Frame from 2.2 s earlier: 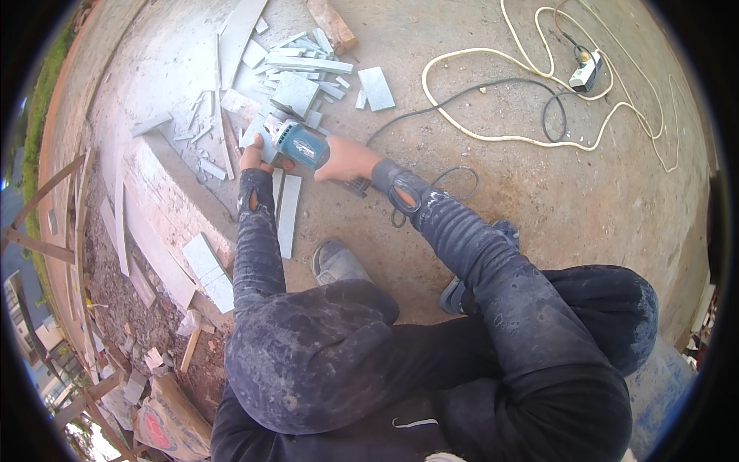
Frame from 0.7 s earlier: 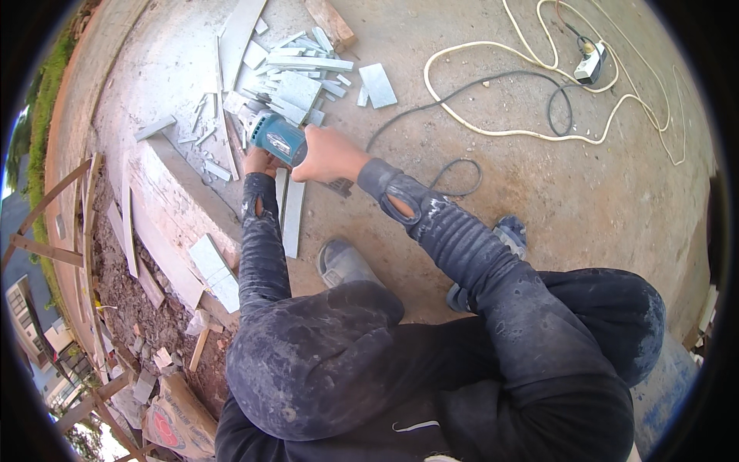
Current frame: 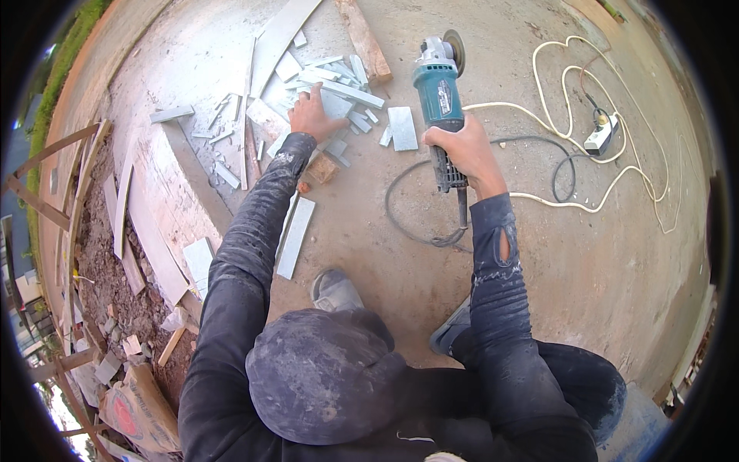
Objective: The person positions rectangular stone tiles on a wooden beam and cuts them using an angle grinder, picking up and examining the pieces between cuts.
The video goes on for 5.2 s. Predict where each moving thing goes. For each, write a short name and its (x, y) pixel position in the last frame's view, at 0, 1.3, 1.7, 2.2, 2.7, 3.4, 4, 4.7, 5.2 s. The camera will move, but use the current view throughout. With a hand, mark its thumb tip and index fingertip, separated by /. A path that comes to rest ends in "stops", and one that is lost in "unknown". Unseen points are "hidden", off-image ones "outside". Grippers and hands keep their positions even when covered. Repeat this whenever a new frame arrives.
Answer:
teal angle grinder: (440, 102) (355, 125) (305, 142) (293, 142) (291, 138) (290, 139) (291, 139) (295, 142) (299, 146)
square pale stone tile: (331, 106) (302, 143) (288, 154) (277, 158) (277, 154) stops
left hand: (346, 121)/(318, 81) (287, 153)/(283, 157) (288, 154)/(284, 157) (282, 156)/(282, 149) (280, 155)/(274, 141) (282, 153)/(276, 141) (282, 153)/(278, 143) (280, 156)/(282, 147) (279, 157)/(283, 147)
right hand: (429, 136)/(438, 131) (359, 160)/(372, 148) (318, 179)/(336, 158) (309, 183)/(322, 166) (295, 172)/(315, 157) (297, 172)/(316, 156) (301, 174)/(319, 160) (308, 181)/(323, 166) (314, 186)/(326, 171)

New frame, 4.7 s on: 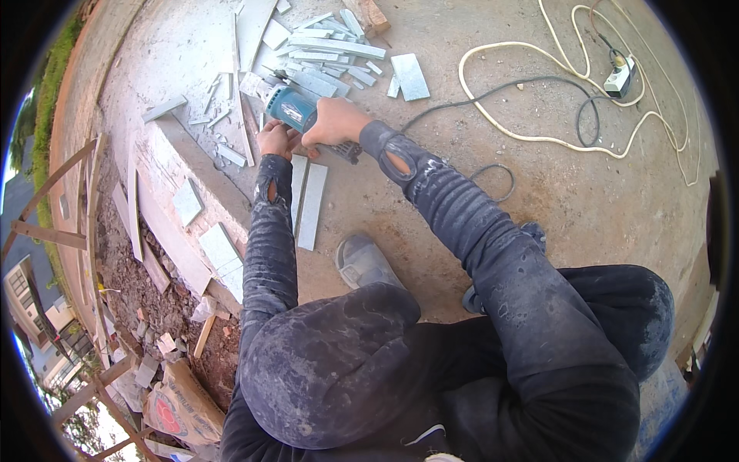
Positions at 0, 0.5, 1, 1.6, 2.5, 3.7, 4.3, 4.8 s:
teal angle grinder: (293, 110) (298, 113) (302, 115) (310, 120) (324, 128) (334, 132) (319, 126) (309, 116)
square pale stone tile: (278, 124) (277, 123) (272, 122) (275, 117) (281, 114) (284, 107) (278, 116) (277, 119)
right hand: (314, 147)/(328, 128) (322, 151)/(332, 134) (326, 154)/(337, 135) (330, 156)/(345, 133) (346, 164)/(358, 140) (358, 169)/(366, 145) (344, 161)/(354, 139) (331, 152)/(343, 134)

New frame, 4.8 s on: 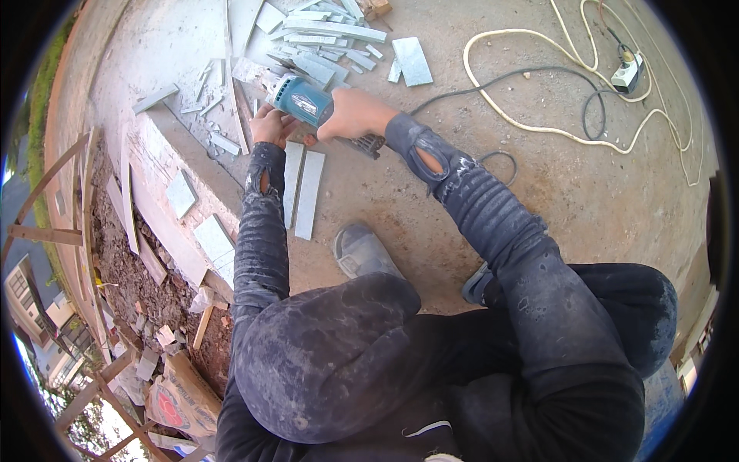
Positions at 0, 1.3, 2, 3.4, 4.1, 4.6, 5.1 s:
teal angle grinder: (305, 102) (287, 91) (289, 92) (299, 97) (303, 99) (306, 102) (313, 104)
right hand: (328, 139)/(341, 120) (307, 124)/(323, 112) (310, 125)/(327, 115) (322, 131)/(338, 120) (327, 135)/(341, 125) (330, 137)/(344, 127) (337, 141)/(350, 129)

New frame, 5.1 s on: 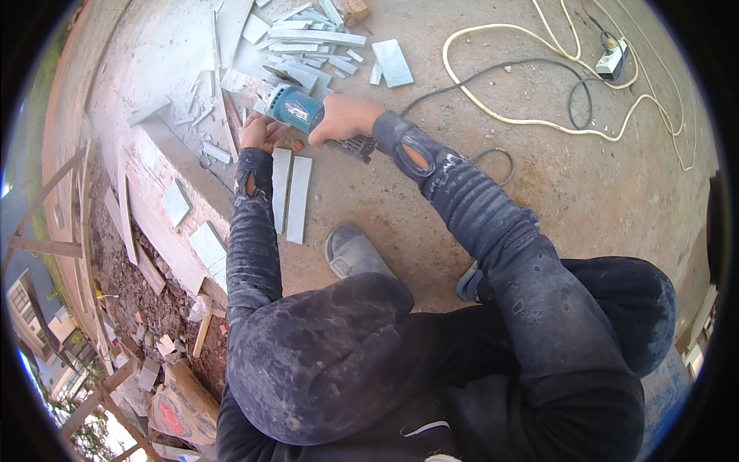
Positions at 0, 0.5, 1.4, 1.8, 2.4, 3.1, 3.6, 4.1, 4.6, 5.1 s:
teal angle grinder: (298, 110) (299, 111) (304, 114) (305, 116) (308, 119) (303, 116) (360, 49) (369, 50) stops
square pale stone tile: (262, 106) (261, 107) (261, 105) (261, 105) (264, 104) (266, 104) (278, 103) (280, 102) (260, 104) (172, 207)
left hand: (266, 116)/(267, 108) (266, 117)/(259, 109) (268, 113)/(262, 109) (269, 109)/(263, 110) (270, 110)/(265, 110) (270, 110)/(267, 110) (271, 111)/(269, 114) (271, 111)/(268, 114) (253, 118)/(252, 118) (172, 215)/(176, 213)
right hand: (322, 144)/(336, 133) (324, 145)/(336, 135) (330, 149)/(342, 131) (332, 150)/(343, 132) (331, 156)/(343, 133) (323, 151)/(339, 126) (366, 90)/(376, 79) (375, 92)/(385, 82) (380, 82)/(387, 79) (381, 85)/(389, 83)

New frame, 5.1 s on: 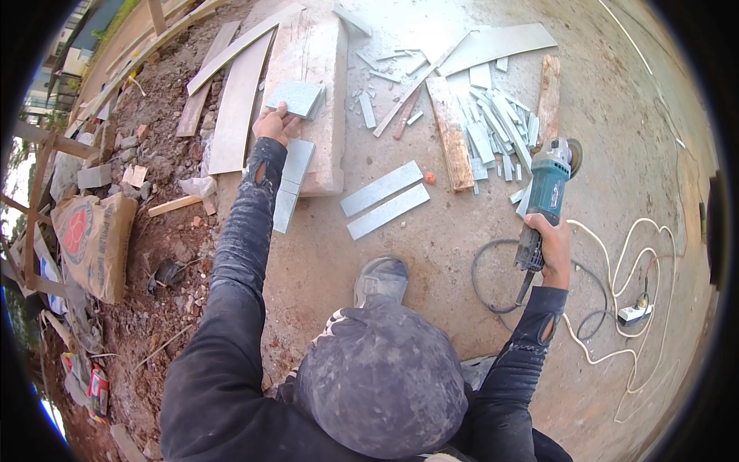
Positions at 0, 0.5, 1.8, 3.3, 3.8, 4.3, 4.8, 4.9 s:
teal angle grinder: (547, 193) (545, 192) (558, 194) (524, 182) (499, 169) (456, 144) stops
square pale stone tile: (293, 98) (274, 106) (285, 100) stops
long stone tile with marked lines: (291, 185) (291, 185) (446, 166) (463, 143) (452, 146) (470, 140) stops
left hand: (284, 103)/(284, 104) (266, 113)/(267, 115) (424, 194)/(417, 148) (442, 148)/(433, 148) (444, 143)/(428, 140) (425, 143)/(419, 139) stops
right hand: (533, 216)/(532, 217) (531, 215)/(530, 216) (539, 218)/(540, 215) (507, 211)/(510, 205) (486, 201)/(494, 193) (445, 182)/(464, 174) stops

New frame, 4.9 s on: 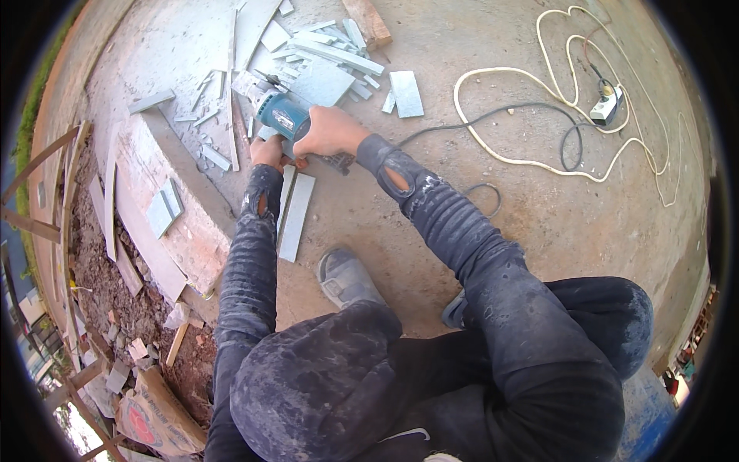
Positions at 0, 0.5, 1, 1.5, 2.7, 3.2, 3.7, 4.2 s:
teal angle grinder: (286, 118) (288, 118) (293, 122) (297, 126) (315, 136) (321, 143) (330, 148) (341, 154)
long stone tile with marked lines: (307, 97) (308, 97) (308, 99) (307, 99) (266, 128) (266, 127) (272, 124) (276, 127)
right hand: (303, 156)/(321, 130) (305, 156)/(323, 131) (308, 162)/(327, 134) (313, 165)/(330, 137) (335, 176)/(346, 151) (343, 181)/(353, 157) (350, 186)/(358, 160) (361, 190)/(365, 163)

